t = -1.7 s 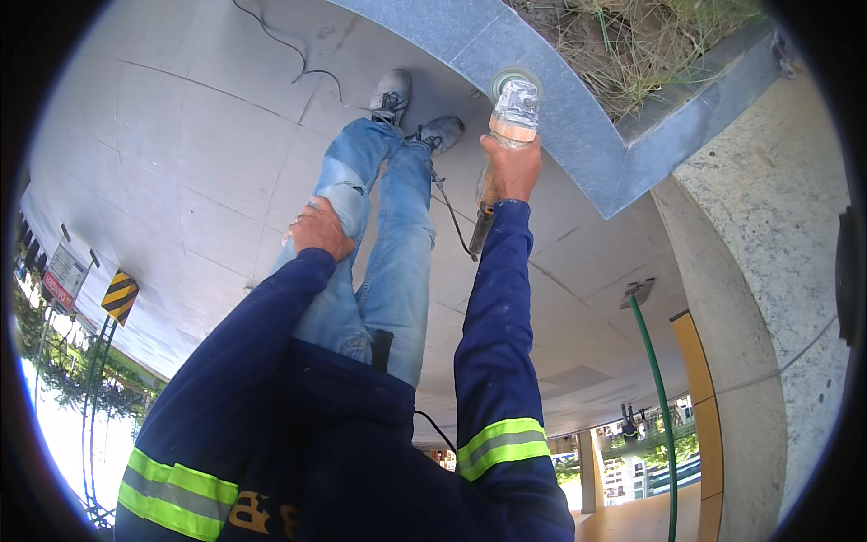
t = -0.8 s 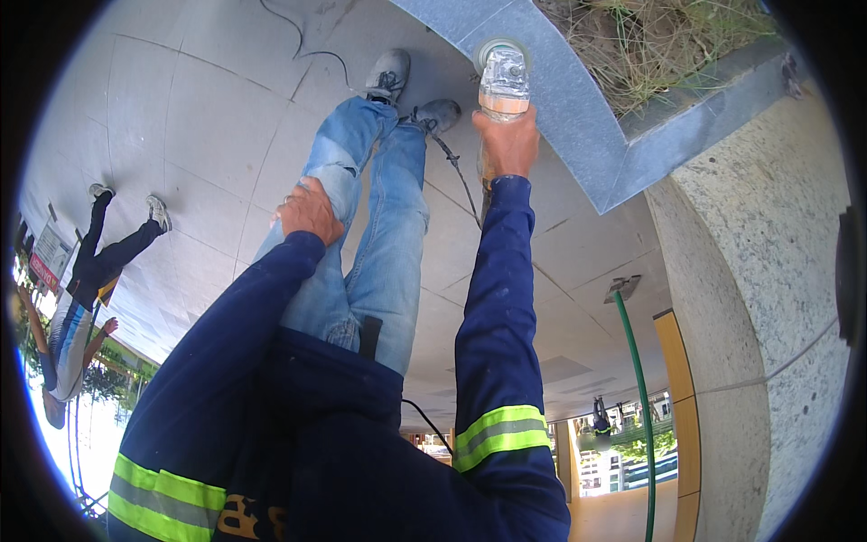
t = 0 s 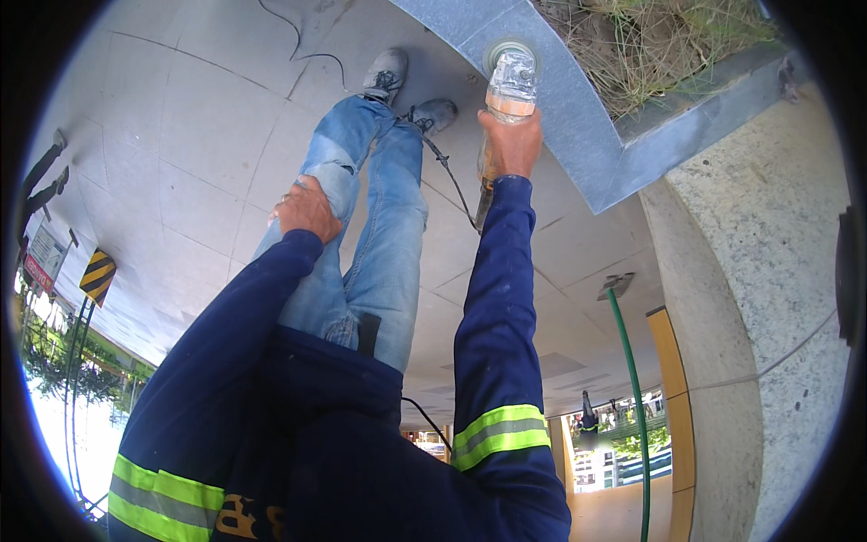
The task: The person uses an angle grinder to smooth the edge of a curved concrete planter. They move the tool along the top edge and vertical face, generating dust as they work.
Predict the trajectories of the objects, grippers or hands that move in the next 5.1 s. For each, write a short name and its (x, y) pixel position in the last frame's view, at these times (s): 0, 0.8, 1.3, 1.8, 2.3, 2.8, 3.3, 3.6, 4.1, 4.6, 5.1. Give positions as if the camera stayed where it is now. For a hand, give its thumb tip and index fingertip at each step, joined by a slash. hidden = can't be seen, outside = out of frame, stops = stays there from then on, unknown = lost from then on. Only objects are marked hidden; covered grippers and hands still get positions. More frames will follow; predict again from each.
orange and silver corded angle grinder: (509, 112) (498, 107) (494, 106) (492, 103) (492, 103) (541, 132) (522, 103) (528, 128) (538, 106) (518, 90) (497, 100)
right hand: (481, 112)/(514, 109) (471, 108)/(509, 102) (469, 108)/(504, 103) (468, 105)/(504, 99) (467, 105)/(503, 98) (519, 121)/(542, 118) (499, 96)/(529, 94) (508, 116)/(533, 111) (516, 97)/(540, 94) (493, 86)/(525, 85) (475, 101)/(508, 96)

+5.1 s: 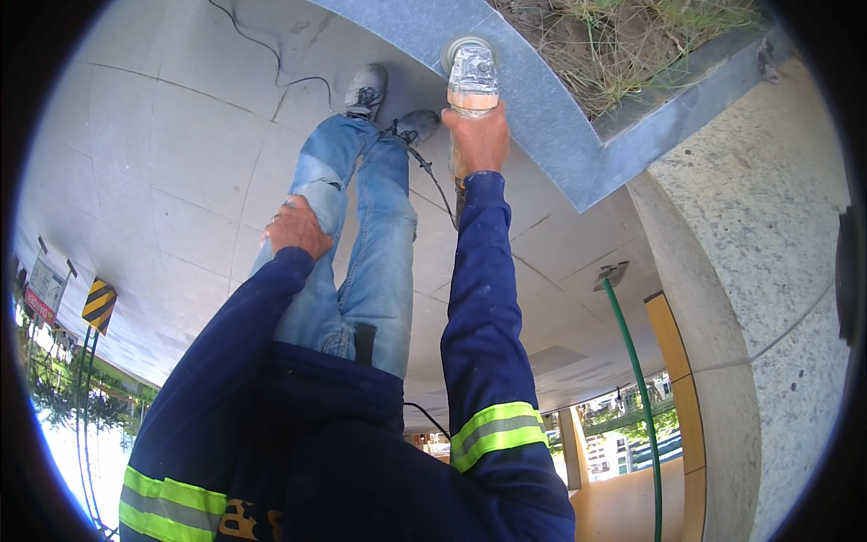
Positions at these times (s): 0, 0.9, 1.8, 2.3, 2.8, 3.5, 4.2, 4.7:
orange and silver corded angle grinder: (471, 110) (508, 96) (509, 112) (520, 121) (498, 93) (493, 93) (497, 95) (496, 110)
right hand: (450, 113)/(483, 104) (483, 92)/(511, 86) (487, 104)/(509, 98) (501, 111)/(525, 111) (477, 91)/(504, 93) (469, 91)/(501, 91) (475, 87)/(502, 89) (475, 104)/(501, 100)

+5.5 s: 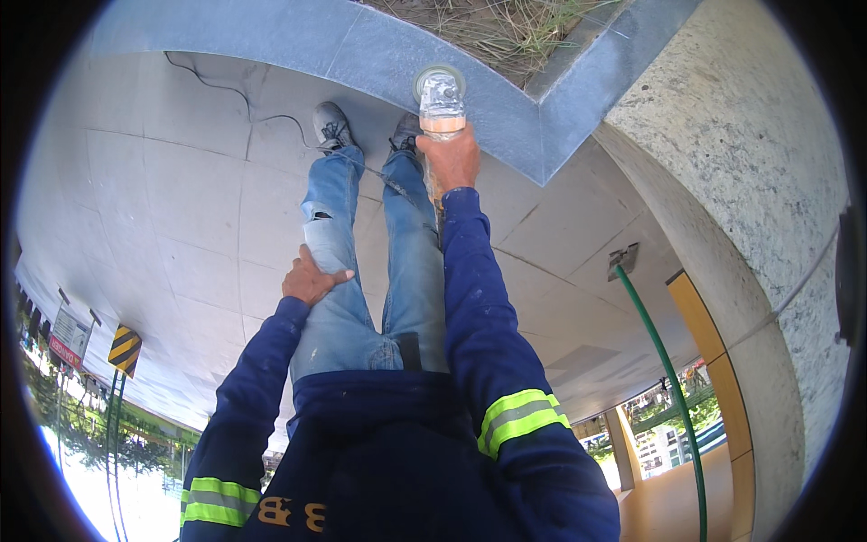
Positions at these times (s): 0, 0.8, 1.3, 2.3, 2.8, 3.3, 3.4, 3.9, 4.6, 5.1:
orange and silver corded angle grinder: (442, 134) (451, 135) (501, 140) (512, 161) (464, 133) (522, 160) (510, 155) (524, 155) (507, 162) (509, 162)
left hand: (352, 276)/(304, 251) (363, 273)/(321, 263) (362, 273)/(321, 261) (354, 272)/(311, 257) (349, 267)/(306, 250) stops
right hand: (419, 139)/(452, 129) (430, 136)/(458, 125) (483, 129)/(502, 123) (497, 150)/(512, 149) (444, 134)/(474, 133) (509, 149)/(522, 148) (496, 147)/(513, 147) (510, 145)/(527, 146) (492, 154)/(512, 155) (497, 153)/(516, 155)

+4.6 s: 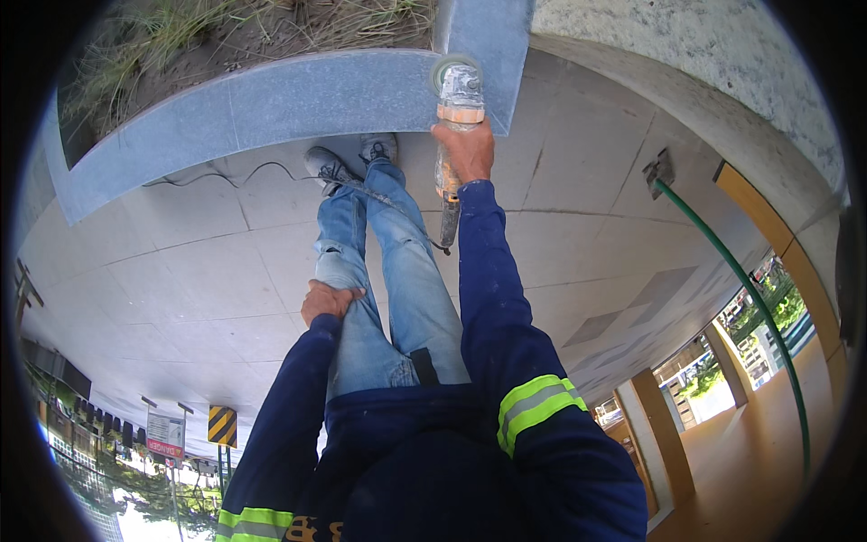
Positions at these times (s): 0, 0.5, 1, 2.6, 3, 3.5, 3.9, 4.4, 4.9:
orange and silver corded angle grinder: (458, 129) (459, 127) (456, 129) (463, 129) (454, 143) (437, 146) (444, 124) (445, 132) (433, 140)
right hand: (436, 128)/(462, 118) (440, 126)/(464, 116) (435, 130)/(463, 117) (441, 128)/(464, 117) (431, 143)/(453, 130) (415, 148)/(437, 135) (422, 128)/(443, 112) (421, 133)/(447, 120) (409, 144)/(433, 130)

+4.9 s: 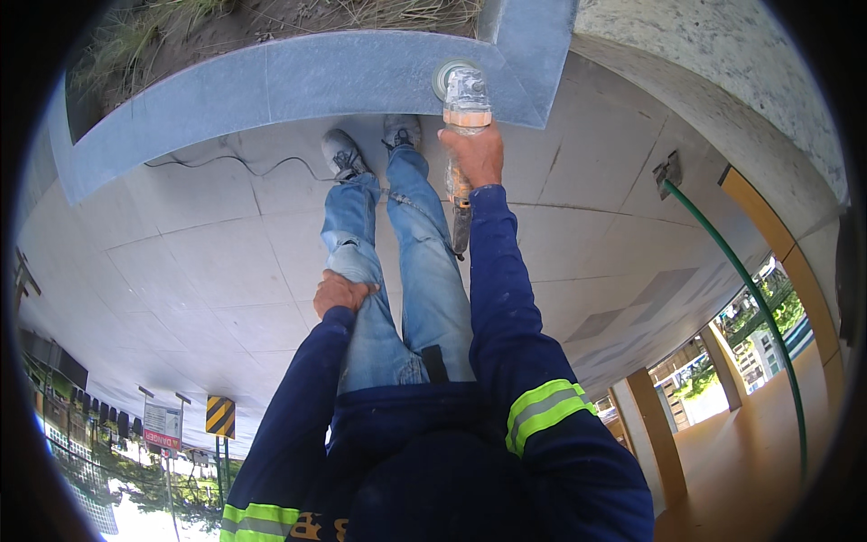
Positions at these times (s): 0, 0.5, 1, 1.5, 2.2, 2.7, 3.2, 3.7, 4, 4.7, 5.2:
orange and silver corded angle grinder: (465, 130) (440, 120) (430, 110) (417, 105) (409, 110) (396, 102) (338, 102) (419, 104) (442, 119) (315, 125) (351, 113)
right hand: (441, 132)/(464, 120) (420, 128)/(451, 112) (408, 120)/(437, 103) (394, 116)/(424, 95) (382, 118)/(409, 98) (369, 113)/(399, 89) (320, 121)/(354, 92) (394, 105)/(417, 91) (420, 107)/(438, 98) (280, 126)/(323, 112) (312, 106)/(348, 96)

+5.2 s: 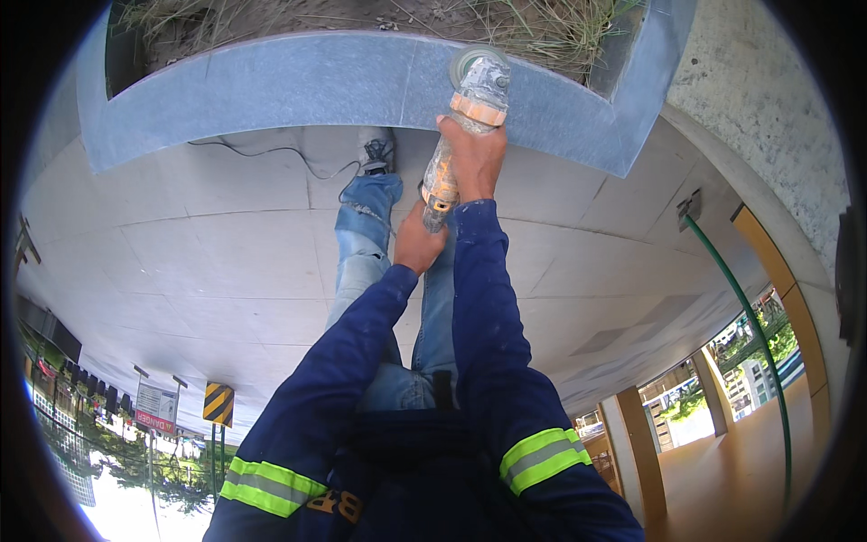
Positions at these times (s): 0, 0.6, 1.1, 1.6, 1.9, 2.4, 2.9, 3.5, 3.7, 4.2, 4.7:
orange and silver corded angle grinder: (466, 131) (464, 142) (465, 127) (463, 121) (475, 131) (477, 126) (473, 123) (464, 113) (442, 113) (527, 138) (560, 151)
left hand: (444, 224)/(432, 204) (438, 233)/(429, 211) (444, 224)/(435, 202) (451, 219)/(444, 198) (456, 221)/(449, 201) (459, 218)/(452, 199) (458, 216)/(451, 195) (455, 210)/(446, 190) (451, 206)/(444, 190) (489, 225)/(481, 209) (510, 226)/(501, 208)
right hand: (440, 118)/(468, 114) (438, 131)/(467, 123) (438, 120)/(468, 112) (439, 118)/(471, 110) (449, 121)/(479, 112) (449, 117)/(481, 110) (443, 114)/(478, 107) (433, 109)/(472, 103) (417, 110)/(460, 104) (511, 127)/(530, 122) (548, 135)/(562, 130)

